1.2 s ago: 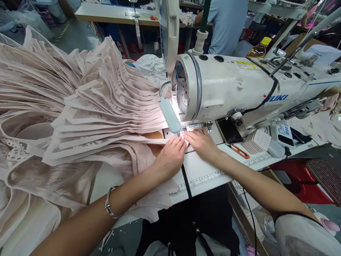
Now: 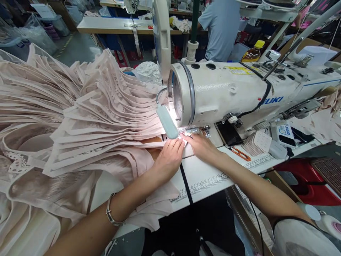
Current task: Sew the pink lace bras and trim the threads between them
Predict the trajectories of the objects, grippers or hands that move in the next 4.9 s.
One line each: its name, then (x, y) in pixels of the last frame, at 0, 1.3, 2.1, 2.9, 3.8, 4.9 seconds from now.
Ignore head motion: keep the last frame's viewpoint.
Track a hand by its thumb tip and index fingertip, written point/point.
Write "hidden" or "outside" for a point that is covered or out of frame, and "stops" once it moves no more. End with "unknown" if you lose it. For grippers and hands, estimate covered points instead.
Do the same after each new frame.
left hand: (179, 150)/(185, 143) (176, 147)/(181, 143) (178, 147)/(179, 148) (177, 148)/(177, 150) (175, 150)/(179, 146) (175, 144)/(176, 140)
right hand: (192, 141)/(182, 139) (189, 142)/(184, 142) (187, 143)/(186, 146) (192, 146)/(183, 148) (190, 147)/(183, 148) (192, 144)/(180, 140)

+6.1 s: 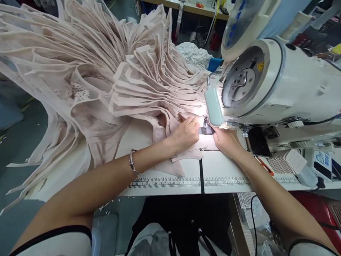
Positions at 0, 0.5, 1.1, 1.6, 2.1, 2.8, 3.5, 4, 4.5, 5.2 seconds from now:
pink lace bra: (160, 137) (160, 137) (160, 137) (160, 137) (160, 137) (160, 137) (162, 141) (170, 129) (166, 124) (167, 134)
left hand: (194, 130)/(193, 136) (199, 129)/(200, 121) (199, 128)/(200, 123) (199, 128)/(199, 126) (199, 127)/(200, 125) (197, 121)/(196, 120) (188, 146)/(200, 143) (192, 140)/(192, 140) (192, 138)/(198, 138) (199, 144)/(205, 137)
right hand: (215, 132)/(206, 124) (218, 135)/(209, 136) (218, 137)/(205, 130) (217, 137)/(205, 131) (217, 138)/(205, 130) (212, 133)/(205, 130) (218, 134)/(219, 138) unknown

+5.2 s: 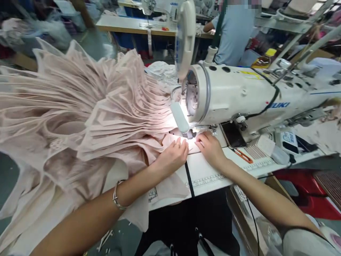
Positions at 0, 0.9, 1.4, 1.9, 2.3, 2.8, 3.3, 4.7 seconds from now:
pink lace bra: (152, 148) (151, 147) (150, 148) (149, 146) (150, 146) (148, 144) stops
right hand: (196, 141)/(196, 142) (204, 136)/(201, 135) (193, 141)/(193, 140) (195, 141)/(192, 139) (192, 147)/(191, 141) (193, 142)/(189, 140) (196, 139)/(187, 136) (197, 138)/(187, 136)

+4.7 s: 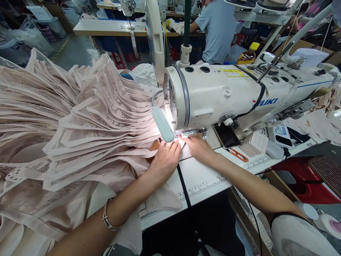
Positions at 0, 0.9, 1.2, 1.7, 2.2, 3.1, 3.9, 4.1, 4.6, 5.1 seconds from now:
left hand: (174, 151)/(179, 146) (173, 145)/(175, 142) (175, 150)/(179, 149) (175, 149)/(177, 149) (174, 152)/(176, 151) (173, 149)/(175, 146) (174, 147)/(172, 141) (174, 147)/(172, 145) (172, 143)/(172, 139) (171, 143)/(172, 140)
right hand: (189, 142)/(179, 141) (189, 143)/(180, 140) (183, 148)/(184, 151) (184, 146)/(183, 148) (190, 148)/(180, 151) (189, 147)/(179, 146) (189, 145)/(178, 140) (187, 142)/(180, 138) (190, 140)/(183, 142) (190, 142)/(180, 140)

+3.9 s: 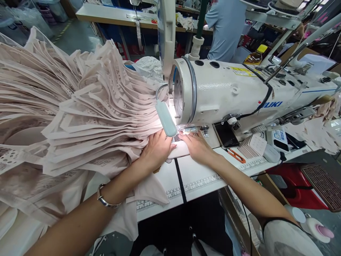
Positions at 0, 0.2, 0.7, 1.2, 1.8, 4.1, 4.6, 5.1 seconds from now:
pink lace bra: (128, 146) (127, 146) (128, 147) (127, 146) (126, 145) (122, 134) hidden hidden
pink lace bra: (134, 196) (134, 196) (134, 196) (134, 196) (134, 196) (124, 157) (126, 154) (137, 149)
left hand: (173, 143)/(172, 137) (174, 144)/(171, 141) (172, 139)/(172, 135) (171, 139)/(172, 136) (171, 139)/(170, 138) (155, 157)/(172, 151) (162, 153)/(175, 149) (175, 155)/(181, 147)
right hand: (189, 143)/(178, 136) (187, 139)/(180, 135) (190, 138)/(183, 139) (190, 140)/(180, 137) (189, 140)/(179, 136) (209, 126)/(204, 125) (211, 125)/(206, 126) (190, 141)/(189, 139)

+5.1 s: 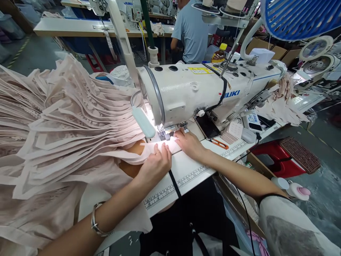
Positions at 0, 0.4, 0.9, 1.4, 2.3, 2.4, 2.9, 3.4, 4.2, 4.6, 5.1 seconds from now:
pink lace bra: (121, 156) (118, 155) (118, 156) (118, 155) (117, 153) (118, 153) (116, 154) stops
left hand: (163, 155)/(168, 147) (160, 154)/(166, 146) (155, 152)/(163, 143) (163, 157)/(168, 147) (165, 153)/(170, 144) (165, 152)/(170, 143) (164, 150)/(169, 143) (161, 149)/(167, 141) (152, 144)/(160, 138) (157, 144)/(162, 142) (158, 143)/(161, 142)
right hand: (176, 139)/(175, 137) (183, 138)/(177, 138) (171, 143)/(171, 141) (170, 143)/(170, 144) (171, 140)/(165, 138) (172, 139)/(164, 138) (173, 138)/(164, 137) (175, 138)/(164, 136) (171, 141)/(165, 140) (168, 144)/(165, 142) (168, 144)/(166, 140)

